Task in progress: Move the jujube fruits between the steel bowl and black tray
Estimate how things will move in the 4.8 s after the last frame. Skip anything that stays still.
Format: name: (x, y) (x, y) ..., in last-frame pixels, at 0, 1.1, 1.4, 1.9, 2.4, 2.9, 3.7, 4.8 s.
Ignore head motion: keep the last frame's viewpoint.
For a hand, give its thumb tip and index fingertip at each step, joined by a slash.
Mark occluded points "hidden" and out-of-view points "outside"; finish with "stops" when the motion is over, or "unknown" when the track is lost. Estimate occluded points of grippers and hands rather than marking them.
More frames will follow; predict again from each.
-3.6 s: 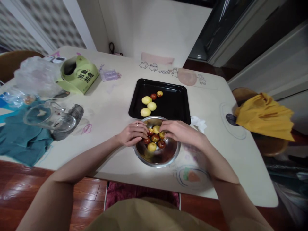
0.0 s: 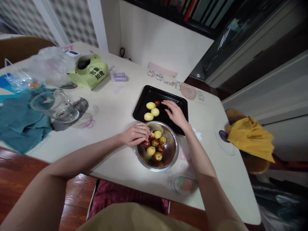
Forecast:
red jujube: (157, 103) (168, 142) (166, 148) stops
large yellow oval fruit: (149, 117) (149, 117) (149, 117) (149, 117) (149, 117) (149, 117) (149, 117) (153, 129)
left hand: (145, 140)/(148, 143) (145, 141)/(149, 144) (145, 140)/(148, 144) (145, 140)/(149, 143) (145, 141)/(149, 143) (145, 142)/(149, 143) (146, 121)/(152, 115) (154, 137)/(155, 124)
right hand: (166, 109)/(160, 103) (172, 145)/(163, 142) (169, 150)/(161, 149) (169, 148)/(163, 147) (163, 151)/(161, 147) (152, 160)/(154, 154) (179, 137)/(170, 138) (179, 138)/(169, 138)

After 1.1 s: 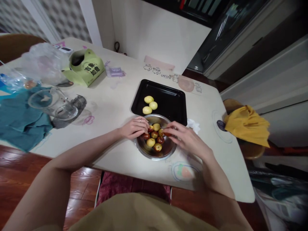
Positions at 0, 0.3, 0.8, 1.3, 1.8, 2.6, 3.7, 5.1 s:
red jujube: (167, 133) (166, 139) stops
large yellow oval fruit: (147, 110) (147, 110) (147, 110) (147, 110) (147, 110) (148, 110) (153, 121) (155, 127)
left hand: (145, 133)/(148, 136) (145, 132)/(148, 136) (144, 133)/(149, 135) (144, 133)/(149, 135) (144, 134)/(149, 136) (144, 115)/(150, 108) (153, 129)/(154, 116) (153, 127)/(159, 125)
right hand: (171, 136)/(162, 134) (169, 141)/(160, 140) (169, 140)/(162, 139) (163, 142)/(161, 138) (152, 151)/(154, 145) (177, 128)/(169, 129) (178, 128)/(168, 130) (165, 113)/(161, 113)

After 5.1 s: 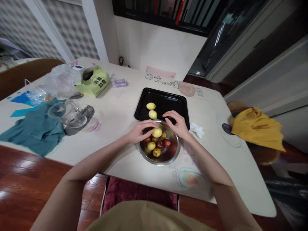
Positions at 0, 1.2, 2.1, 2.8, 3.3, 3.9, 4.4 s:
large yellow oval fruit: (153, 114) (173, 132) (164, 141) (164, 141) (164, 138) (163, 140) (162, 140)
left hand: (155, 131)/(160, 130) (150, 132)/(158, 131) stops
right hand: (166, 118)/(162, 118) (173, 137)/(169, 128) (162, 147)/(160, 137) (162, 149)/(161, 137) (166, 144)/(162, 135) (163, 147)/(160, 133) (167, 128)/(165, 121)

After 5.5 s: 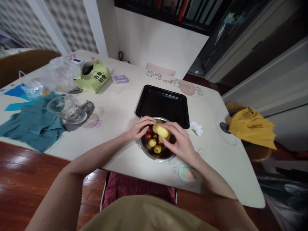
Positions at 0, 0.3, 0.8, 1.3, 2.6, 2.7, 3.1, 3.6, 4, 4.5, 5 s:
steel bowl: (158, 139) (158, 139) (158, 139) (158, 139) (161, 138) (161, 138) (160, 138) (159, 138) (166, 115) (168, 105) (174, 103)
yellow-brown jujube: (157, 149) (157, 149) (157, 149) (157, 149) (157, 149) (157, 149) (157, 149) (157, 148) (163, 125) (165, 114) (163, 113)
red jujube: hidden hidden hidden hidden (171, 141) (171, 141) (171, 142) (170, 142) (176, 121) (176, 109) (171, 114)
yellow jujube: hidden hidden hidden hidden (163, 124) (163, 124) (163, 124) (162, 124) (166, 112) (170, 100) (174, 101)
large yellow oval fruit: (156, 128) (158, 127) (158, 126) (158, 125) (160, 127) (161, 126) (161, 127) (159, 126) (165, 104) (158, 98) (159, 107)
large yellow oval fruit: hidden hidden hidden hidden (167, 135) (167, 135) (166, 136) (166, 135) (172, 113) (164, 108) (155, 114)
large yellow oval fruit: (163, 132) (156, 137) (155, 137) (156, 138) (157, 137) (157, 137) (157, 137) (156, 137) (161, 113) (157, 107) (144, 111)
left hand: (149, 128)/(157, 125) (149, 129)/(158, 126) (150, 130)/(157, 127) (150, 128)/(158, 123) (151, 130)/(159, 126) (151, 130)/(159, 126) (149, 128)/(157, 125) (148, 126)/(157, 124) (146, 125)/(151, 111) (151, 122)/(154, 110) (154, 128)/(160, 120)
right hand: (163, 136)/(159, 126) (155, 140)/(151, 132) (155, 141)/(151, 134) (155, 143)/(153, 133) (185, 134)/(178, 128) (185, 134)/(178, 129) (184, 134)/(177, 129) (172, 138)/(169, 137) (181, 117)/(181, 118) (182, 105)/(178, 104) (187, 103)/(186, 101)

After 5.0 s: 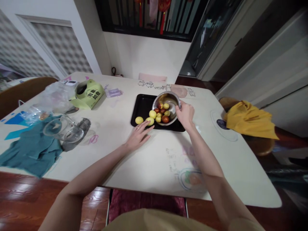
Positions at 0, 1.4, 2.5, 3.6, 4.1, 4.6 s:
steel bowl: (167, 108) (160, 151) stops
green-brown mottled jujube: (167, 114) (173, 116) (173, 118) (157, 141) stops
red jujube: (166, 119) (161, 124) (161, 124) (161, 124) (161, 124) (165, 125)
yellow jujube: (167, 106) (167, 112) stops
left hand: (150, 136)/(155, 127) (144, 143)/(154, 131) (145, 143)/(154, 141) (145, 141)/(153, 143) stops
right hand: (178, 107)/(177, 104) (165, 128)/(165, 132) (173, 121)/(169, 117) (162, 131)/(158, 130) (168, 126)/(157, 126) (168, 126)/(160, 124)

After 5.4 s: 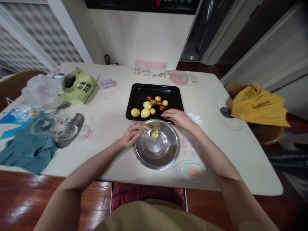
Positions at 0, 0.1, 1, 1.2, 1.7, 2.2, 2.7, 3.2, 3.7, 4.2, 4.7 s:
red jujube: (164, 117) (165, 117) (162, 139) (161, 142) stops
yellow jujube: (165, 103) (165, 103) (165, 103) (165, 103) (165, 103) (165, 103) (165, 103) (169, 103) (153, 138) (149, 143) (149, 139)
left hand: (140, 135)/(148, 136) (139, 135)/(149, 136) (139, 135)/(147, 137) (139, 135)/(147, 138) (139, 135)/(147, 136) (144, 117)/(150, 112) (166, 104)/(168, 103) (171, 107)/(174, 102) (153, 142)/(159, 136) (146, 147)/(152, 141) (147, 141)/(151, 137)
right hand: (167, 118)/(159, 118) (167, 118)/(160, 118) (164, 141)/(159, 142) (161, 142)/(157, 144) (166, 131)/(161, 129) (177, 132)/(168, 128) (176, 132)/(167, 131) (177, 132)/(167, 132) (178, 133)/(169, 132) (177, 132)/(168, 132) (177, 133)/(166, 133)

